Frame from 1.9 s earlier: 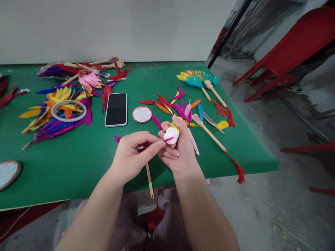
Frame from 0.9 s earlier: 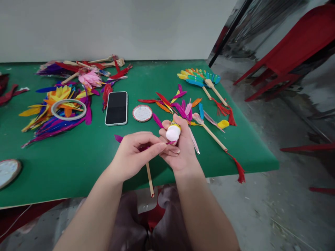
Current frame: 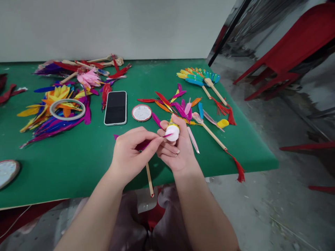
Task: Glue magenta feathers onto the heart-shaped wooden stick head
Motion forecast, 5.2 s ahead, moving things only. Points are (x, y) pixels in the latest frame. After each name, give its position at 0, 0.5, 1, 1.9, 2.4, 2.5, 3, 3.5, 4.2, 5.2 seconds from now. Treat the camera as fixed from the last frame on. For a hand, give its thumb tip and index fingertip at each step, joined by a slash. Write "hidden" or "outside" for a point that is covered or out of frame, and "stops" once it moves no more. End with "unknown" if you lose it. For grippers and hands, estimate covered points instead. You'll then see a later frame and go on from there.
right hand: (172, 111)/(169, 127) (173, 111)/(169, 126) (175, 109)/(169, 128) (168, 114)/(167, 126) (169, 114)/(167, 126) (169, 114)/(167, 125) (169, 115)/(167, 126) (168, 114)/(167, 126) (168, 113)/(167, 128) (166, 114)/(164, 127)

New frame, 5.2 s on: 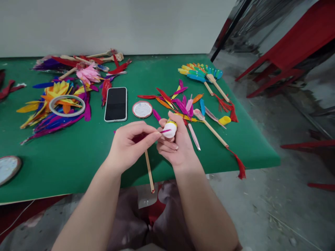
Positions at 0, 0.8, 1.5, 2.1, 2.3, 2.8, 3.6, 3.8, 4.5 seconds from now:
yellow glue stick: (170, 128) (192, 117) (181, 125) (184, 122) (185, 120) (182, 121) stops
magenta feather: (139, 138) (133, 130) (163, 139) (139, 138) (138, 138) (167, 130) (172, 130) (171, 129) (168, 128)
left hand: (158, 134)/(160, 137) (144, 131)/(157, 131) (158, 141)/(164, 138) (155, 132)/(160, 131) (156, 132)/(160, 132) (165, 133)/(167, 139) (168, 132)/(169, 141) (166, 132)/(168, 140) (165, 130)/(167, 139)
right hand: (167, 110)/(166, 123) (201, 96)/(188, 112) (189, 99)/(176, 126) (193, 104)/(180, 106) (198, 106)/(182, 110) (185, 106)/(181, 114) stops

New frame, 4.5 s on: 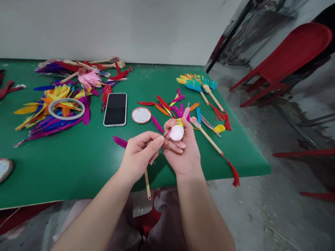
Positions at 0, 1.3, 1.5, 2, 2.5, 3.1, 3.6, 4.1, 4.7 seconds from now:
yellow glue stick: (178, 130) (177, 129) (177, 130) (177, 130) (177, 130) (177, 130) (179, 128) (201, 129) (189, 124)
magenta feather: (166, 135) (167, 134) (167, 135) (167, 133) (168, 133) (168, 134) (163, 133) (147, 146) (119, 132)
left hand: (163, 137)/(165, 145) (163, 137)/(166, 145) (164, 137)/(165, 146) (164, 136)/(164, 145) (165, 137)/(165, 145) (166, 138)/(166, 146) (160, 135)/(163, 148) (161, 138)/(164, 141) (130, 132)/(131, 132)
right hand: (181, 115)/(177, 121) (181, 117)/(177, 122) (181, 116)/(177, 122) (183, 115)/(179, 122) (186, 112)/(180, 123) (185, 113)/(179, 123) (186, 112)/(181, 121) (210, 116)/(203, 121) (192, 115)/(190, 117)

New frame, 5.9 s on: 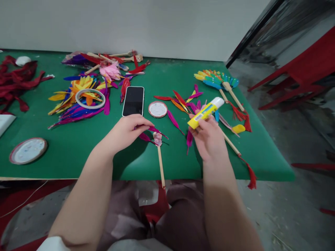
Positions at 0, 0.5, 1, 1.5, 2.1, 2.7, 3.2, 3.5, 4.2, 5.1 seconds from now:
yellow glue stick: (206, 113) (189, 117) (194, 116) stops
magenta feather: (149, 128) (154, 132) (163, 136) (194, 118) (242, 119) (240, 118) (241, 119) (239, 119) (225, 119) (223, 118)
heart-headed wooden stick with attached magenta feather: (160, 158) (160, 158) (160, 158) (160, 155) (172, 148) (185, 130) (189, 131) (188, 131) (179, 130) (177, 128)
left hand: (150, 126)/(154, 128) (151, 130)/(159, 123) (161, 136)/(173, 126) (168, 150)/(152, 157) (167, 157)/(166, 161) (186, 143)/(182, 135) (190, 144)/(187, 136) (187, 144)/(185, 135) (182, 137)/(178, 138) (182, 135)/(177, 138)
right hand: (199, 119)/(200, 114) (182, 124)/(185, 118) (164, 139)/(164, 140) (190, 120)/(191, 121) (232, 119)/(231, 123) (231, 115)/(227, 119) (232, 116)/(230, 119) (226, 116)/(226, 118) (208, 118)/(210, 119) (201, 119)/(199, 123)

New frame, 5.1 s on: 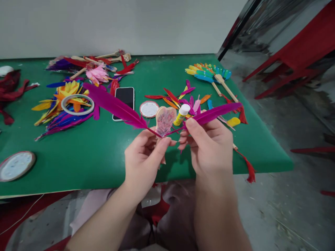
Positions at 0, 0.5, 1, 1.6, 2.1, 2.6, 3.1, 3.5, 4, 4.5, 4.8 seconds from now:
magenta feather: (210, 115) (214, 115) (214, 114) (215, 114) (220, 115) (215, 115) (216, 115) (218, 115) (207, 114) (203, 113) (198, 114)
left hand: (170, 136)/(165, 140) (170, 138)/(165, 140) (170, 138)/(169, 141) (174, 140)/(171, 141) (173, 141)/(171, 141) (174, 140)/(170, 142) (171, 139)/(169, 139) (170, 138)/(168, 138) (166, 135)/(162, 144) (163, 133)/(159, 144) (164, 133)/(161, 142)
right hand: (187, 118)/(187, 122) (186, 119)/(189, 124) (187, 118)/(189, 126) (186, 119)/(189, 125) (194, 117)/(195, 123) (188, 118)/(189, 123) (186, 119)/(188, 125) (186, 119)/(189, 125) (181, 119)/(183, 121) (167, 127)/(171, 128) (166, 128)/(170, 129)

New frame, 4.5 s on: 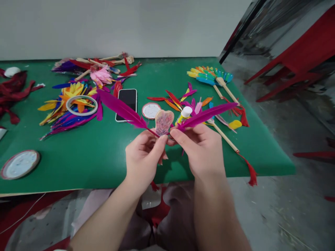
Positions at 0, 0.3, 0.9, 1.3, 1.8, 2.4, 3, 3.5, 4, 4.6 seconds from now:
left hand: (166, 135)/(162, 145) (166, 135)/(164, 143) (169, 134)/(168, 140) (168, 134)/(168, 138) (168, 135)/(166, 139) (168, 134)/(167, 139) (166, 133)/(166, 139) (166, 136)/(166, 136) stops

